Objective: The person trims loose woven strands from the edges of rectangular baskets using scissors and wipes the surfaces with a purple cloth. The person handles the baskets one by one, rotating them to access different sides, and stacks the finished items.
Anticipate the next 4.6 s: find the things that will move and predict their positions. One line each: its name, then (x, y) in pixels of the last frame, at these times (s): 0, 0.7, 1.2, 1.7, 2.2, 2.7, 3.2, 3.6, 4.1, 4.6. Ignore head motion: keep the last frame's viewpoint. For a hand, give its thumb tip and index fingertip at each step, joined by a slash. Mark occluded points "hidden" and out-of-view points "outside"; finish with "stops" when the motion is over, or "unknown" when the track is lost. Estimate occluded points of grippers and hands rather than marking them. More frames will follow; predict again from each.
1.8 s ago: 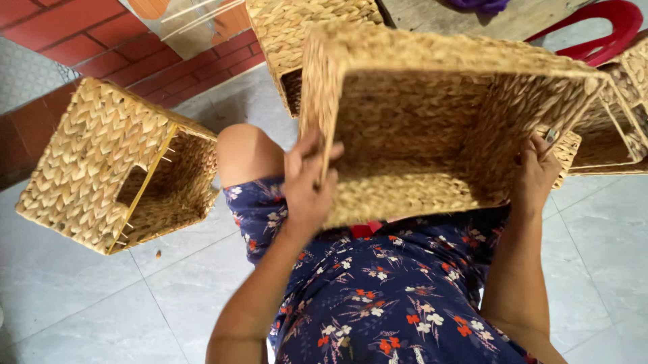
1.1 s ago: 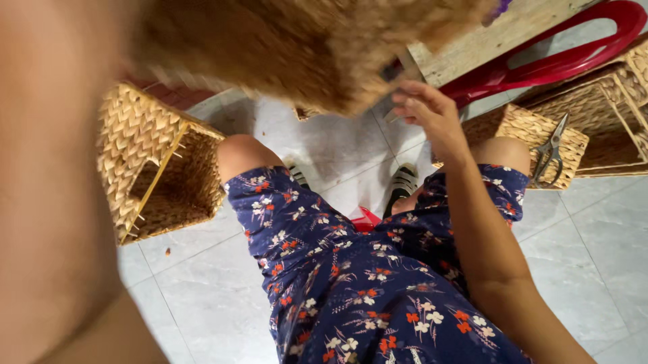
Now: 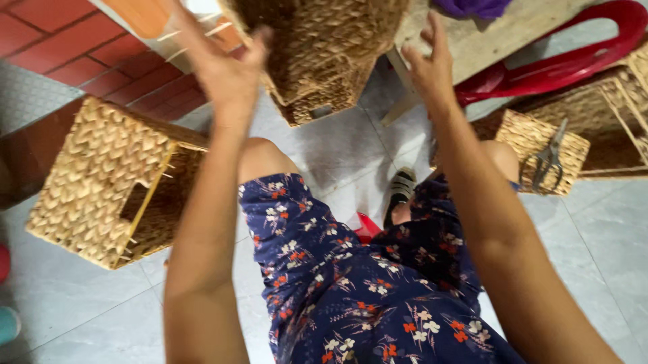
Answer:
large rectangular woven basket: (314, 38) (299, 32) (291, 27) (288, 26) (290, 24) (284, 31) outside stops
metal scissors with dark handles: (551, 158) (551, 158) (551, 158) (551, 158) (551, 158) (551, 158) (551, 158) (551, 168) (554, 176) (616, 165)
left hand: (263, 32)/outside (242, 38)/(200, 2) (278, 75)/(238, 60) (269, 76)/(246, 62) (271, 68)/(241, 55) (277, 79)/(231, 62) (301, 109)/(275, 80) (339, 118)/(340, 102) (354, 118)/(361, 108) (433, 189)/(434, 186)
right hand: (407, 52)/(433, 15) (377, 24)/outside (369, 70)/(386, 48) (360, 57)/(368, 35) (372, 99)/(367, 91) (429, 112)/(423, 101) (599, 145)/(610, 137) (530, 174)/(552, 168) (542, 181)/(570, 173) (598, 165)/(623, 155)

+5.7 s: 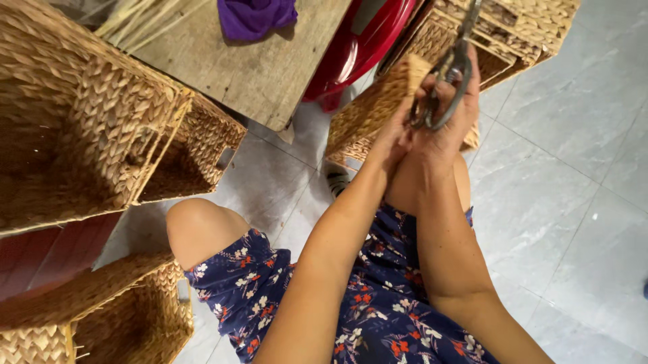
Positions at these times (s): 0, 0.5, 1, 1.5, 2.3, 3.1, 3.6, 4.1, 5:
small rectangular woven basket: (390, 113) (548, 91) (335, 238) (255, 187) (242, 196) (228, 202) (234, 192) (226, 196) (231, 195)
metal scissors with dark handles: (455, 63) (613, 194) (536, 200) (389, 160) (376, 164) (291, 182) (242, 167) (241, 161) (238, 164)
left hand: (405, 95)/(422, 105) (461, 52)/(496, 63) (243, 111)/(267, 148) unknown
right hand: (443, 82)/(474, 44) (618, 190)/outside (465, 174)/(517, 126) (374, 161)/(398, 112) (364, 159)/(364, 132) (309, 202)/(294, 150) (251, 178)/(230, 150) (247, 175)/(225, 148) (245, 175)/(223, 151)

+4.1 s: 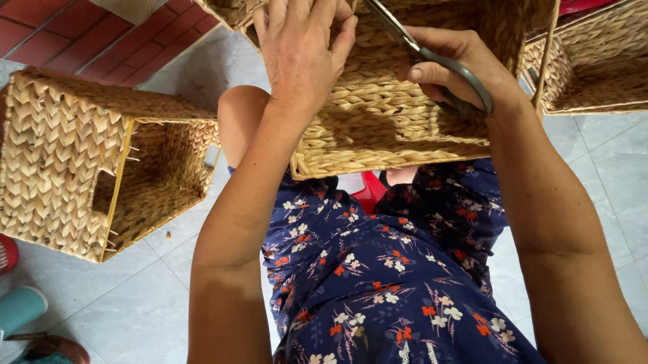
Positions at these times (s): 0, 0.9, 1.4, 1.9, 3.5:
small rectangular woven basket: (413, 81) (413, 82) (413, 83) (410, 83) (401, 91)
metal scissors with dark handles: (421, 55) (418, 55) (416, 55) (406, 68) (592, 113)
left hand: (351, 17)/(340, 18) (350, 18)/(337, 18) (352, 22)/(339, 24) (311, 3)/(297, 4) (277, 10)/(267, 10)
right hand: (409, 75)/(396, 32) (412, 73)/(392, 34) (399, 77)/(389, 30) (394, 95)/(381, 50) (622, 119)/(610, 89)

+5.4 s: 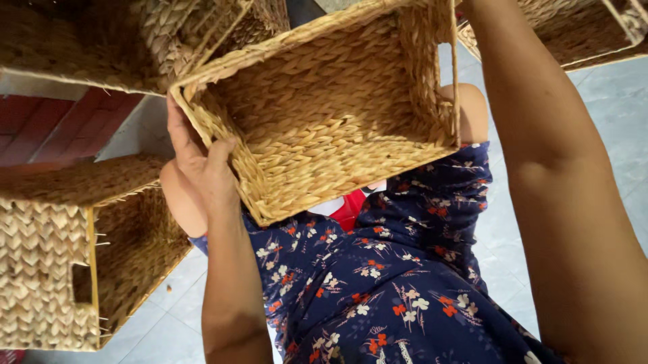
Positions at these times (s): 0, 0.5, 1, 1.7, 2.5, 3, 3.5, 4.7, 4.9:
small rectangular woven basket: (324, 109) (323, 94) (330, 98) (332, 109) (333, 171) (339, 155) (353, 148) (357, 145) (343, 148)
purple cloth: hidden hidden hidden (572, 69) (528, 83) (514, 90) (270, 175) (301, 190) (327, 188)
left hand: (230, 138)/(176, 93) (231, 130)/(177, 87) (236, 130)/(186, 88) (293, 198)/(279, 182) (268, 170)/(250, 154) (229, 115)/(233, 117) (219, 103)/(231, 113) (225, 100)/(232, 103) (213, 108)/(224, 109)

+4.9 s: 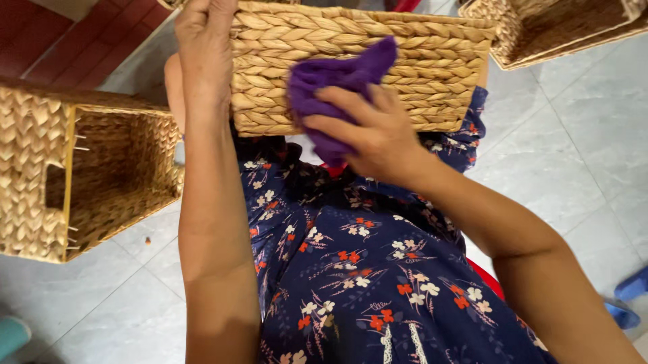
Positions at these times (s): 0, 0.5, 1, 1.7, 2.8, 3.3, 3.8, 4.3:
small rectangular woven basket: (356, 71) (352, 74) (351, 76) (341, 72) (375, 68) (366, 74) (349, 71) (335, 84)
purple cloth: (336, 99) (453, 96) (389, 63) (500, 96) (477, 120) (316, 117) (388, 91) (489, 73)
left hand: outside/(238, 4) outside/(245, 7) outside/(239, 3) (495, 22)/(464, 20) outside/(261, 21) (285, 1)/(268, 45) (253, 7)/(268, 38) (234, 28)/(233, 71)
right hand: (336, 142)/(312, 119) (440, 114)/(437, 86) (376, 92)/(361, 67) (514, 94)/(517, 52) (484, 95)/(482, 64) (326, 145)/(315, 106) (375, 115)/(357, 90) (490, 77)/(500, 34)

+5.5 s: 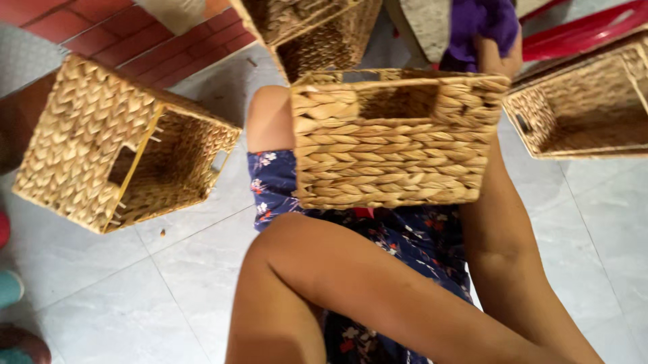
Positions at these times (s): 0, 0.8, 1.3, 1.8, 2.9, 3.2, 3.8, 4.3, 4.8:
small rectangular woven basket: (395, 139) (395, 139) (395, 139) (395, 139) (395, 139) (395, 139) (377, 153) stops
metal scissors with dark handles: hidden hidden outside outside (508, 19) (520, 58) (556, 175) (556, 182) (557, 173)
purple cloth: (482, 30) outside outside outside (463, 8) stops
left hand: (519, 243)/(537, 221) (529, 174)/(556, 139) (428, 39)/outside (402, 18)/outside (294, 43)/(298, 23) (332, 24)/(347, 5) (466, 91)/(473, 91) (459, 96)/(471, 97) (456, 98)/(471, 99)
right hand: (484, 34)/(491, 13) outside outside outside (524, 42)/(531, 32) (600, 77)/(595, 59) (599, 224)/(581, 177) (587, 236)/(571, 182) (592, 237)/(572, 177)

